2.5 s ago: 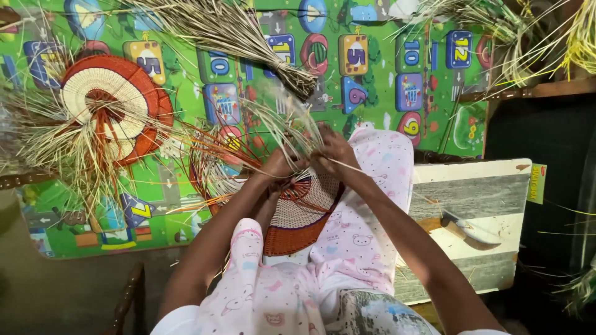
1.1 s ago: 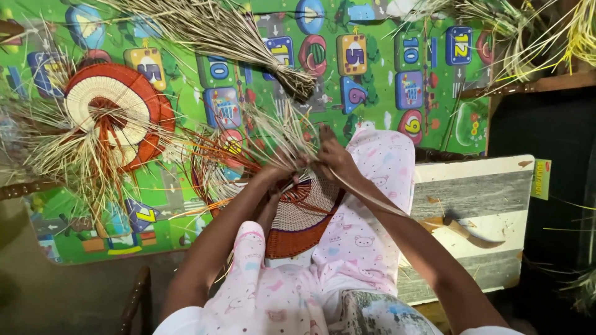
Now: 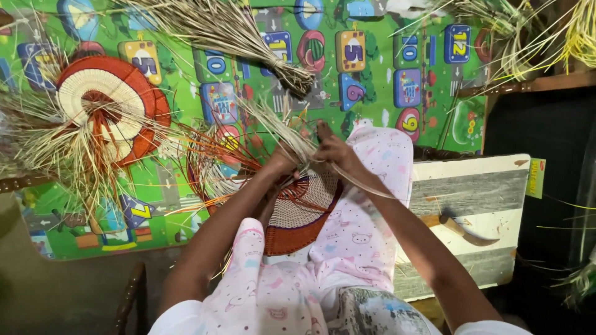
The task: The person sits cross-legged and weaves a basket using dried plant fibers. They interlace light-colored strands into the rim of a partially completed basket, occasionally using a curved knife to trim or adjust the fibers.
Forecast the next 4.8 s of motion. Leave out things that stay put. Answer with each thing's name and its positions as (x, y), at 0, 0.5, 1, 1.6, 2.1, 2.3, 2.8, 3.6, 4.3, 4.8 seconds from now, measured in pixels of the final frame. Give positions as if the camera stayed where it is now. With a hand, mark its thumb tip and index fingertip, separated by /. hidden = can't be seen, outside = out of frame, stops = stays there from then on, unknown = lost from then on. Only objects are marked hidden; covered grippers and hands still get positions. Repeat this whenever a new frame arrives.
left hand: (314, 157)/(311, 145) (315, 157)/(312, 147) (316, 162)/(311, 153) (314, 161)/(304, 158) (305, 153)/(305, 152) (309, 155)/(305, 155) (274, 123)/(275, 128) (326, 151)/(321, 149) (312, 157)/(306, 158) (313, 150)/(310, 146)
right hand: (322, 167)/(316, 160) (319, 161)/(321, 160) (314, 153)/(314, 152) (318, 157)/(319, 156) (316, 162)/(314, 159) (306, 135)/(307, 136) (316, 160)/(319, 155) (354, 184)/(351, 182) (411, 93)/(415, 79) (321, 132)/(318, 133)

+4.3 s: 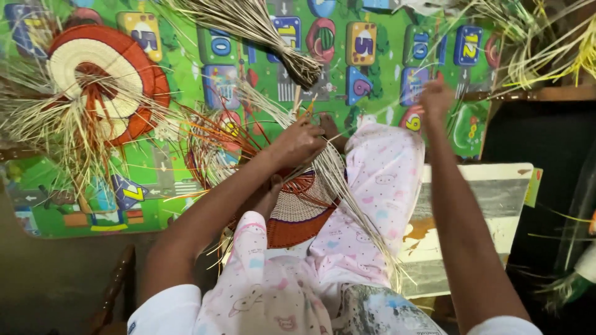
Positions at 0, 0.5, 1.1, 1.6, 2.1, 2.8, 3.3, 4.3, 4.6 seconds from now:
partly woven red and cream basket with loose fiber ends: (291, 182) (293, 180) (294, 181) (293, 181) (292, 183) (289, 182) (287, 182) (277, 187) (279, 182)
left hand: (324, 150)/(318, 151) (325, 143)/(322, 139) (317, 127)/(321, 129) (324, 125)/(312, 134) (320, 138)/(318, 132) (295, 171)/(297, 170) (263, 121)/(261, 135) (274, 185)/(265, 196) (230, 223)/(233, 222)
right hand: (426, 91)/(431, 77) (334, 125)/(331, 125) (325, 129)/(325, 140) (328, 133)/(330, 142) (328, 104)/(328, 107) (321, 141)/(323, 139) (304, 147)/(300, 147) (289, 185)/(286, 179) (286, 187)/(285, 181)

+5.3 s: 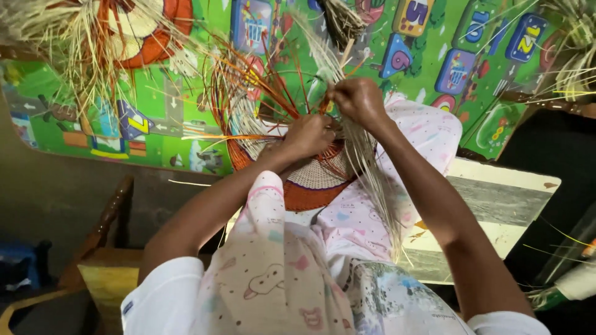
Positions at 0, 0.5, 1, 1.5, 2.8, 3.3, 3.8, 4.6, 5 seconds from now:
left hand: (334, 135)/(332, 131) (336, 125)/(338, 122) (345, 125)/(345, 126) (345, 131)/(345, 126) (349, 123)/(347, 113) (350, 127)/(348, 110) (345, 117)/(345, 112) (348, 114)/(346, 108) (352, 111)/(350, 104)
right hand: (329, 96)/(331, 93) (374, 117)/(372, 116) (388, 80)/(389, 83) (347, 109)/(353, 107) (355, 125)/(354, 120) (359, 122)/(358, 121) (359, 118)/(360, 106) (350, 88)/(352, 82) (359, 107)/(359, 106)

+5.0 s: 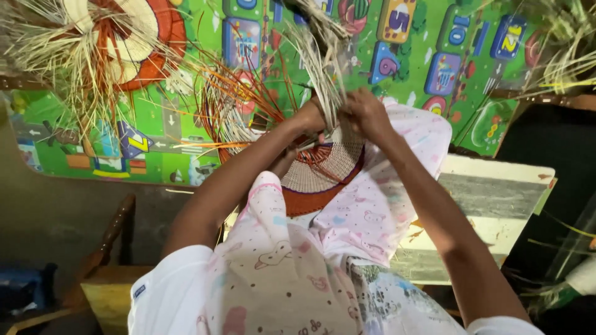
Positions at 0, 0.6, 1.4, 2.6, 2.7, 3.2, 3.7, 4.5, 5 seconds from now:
partly woven red and cream basket with loose fiber ends: (303, 152) (302, 152) (304, 154) (301, 152) (302, 151) (301, 151) (303, 151) (311, 160) (314, 165)
left hand: (338, 115)/(336, 109) (339, 115)/(335, 108) (341, 111)/(336, 104) (318, 91)/(315, 96) (309, 74)/(307, 82) outside (346, 108)/(336, 108) (311, 114)/(310, 111) (263, 145)/(266, 138)
right hand: (344, 111)/(344, 110) (339, 100)/(346, 100) (348, 124)/(352, 122) (322, 129)/(324, 119) (353, 124)/(357, 125) (412, 286)/(396, 282) (396, 129)/(390, 124) (437, 80)/(427, 87) (359, 130)/(355, 118)

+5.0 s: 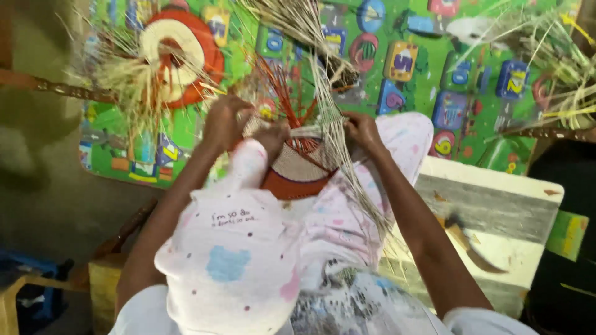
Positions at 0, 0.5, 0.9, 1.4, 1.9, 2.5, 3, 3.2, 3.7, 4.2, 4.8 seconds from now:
partly woven red and cream basket with loose fiber ends: (298, 145) (293, 138) (290, 135) (290, 133) (294, 125) (294, 127) (293, 127) (293, 127) (296, 138) stops
left hand: (251, 113)/(254, 108) (314, 125)/(311, 127) (282, 126)/(271, 124) (279, 123)/(269, 133) (312, 48)/(321, 60) (334, 111)/(339, 108) (338, 104)/(339, 102) (345, 114)/(337, 113) (339, 121)/(337, 116) (336, 117)/(333, 108) (350, 108)/(330, 105)
right hand: (344, 124)/(340, 114) (354, 117)/(352, 112) (323, 130)/(326, 129) (344, 123)/(347, 122) (337, 125)/(344, 126) (345, 111)/(343, 122) (347, 95)/(344, 97) (347, 93)/(348, 96) (342, 114)/(346, 114) (343, 115)/(351, 105) (373, 42)/(364, 50)

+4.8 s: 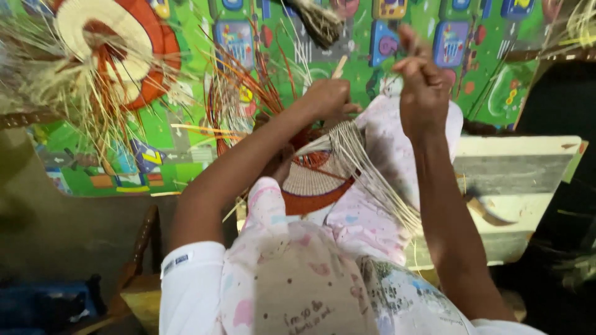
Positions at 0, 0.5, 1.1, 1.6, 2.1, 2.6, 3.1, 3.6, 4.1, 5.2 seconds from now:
left hand: (361, 109)/(337, 109) (347, 110)/(341, 107) (354, 99)/(347, 98) (320, 143)/(316, 148) (254, 187)/(252, 187) (326, 142)/(325, 136) (327, 136)/(329, 135) (327, 136)/(330, 132) stops
right hand: (405, 63)/(393, 76) (375, 85)/(371, 90) (383, 82)/(387, 74) (347, 120)/(347, 120) (349, 119)/(350, 118) (358, 129)/(341, 115) (324, 106)/(334, 107) (332, 118)/(338, 117) (332, 118)/(335, 114) (335, 103)/(342, 106)

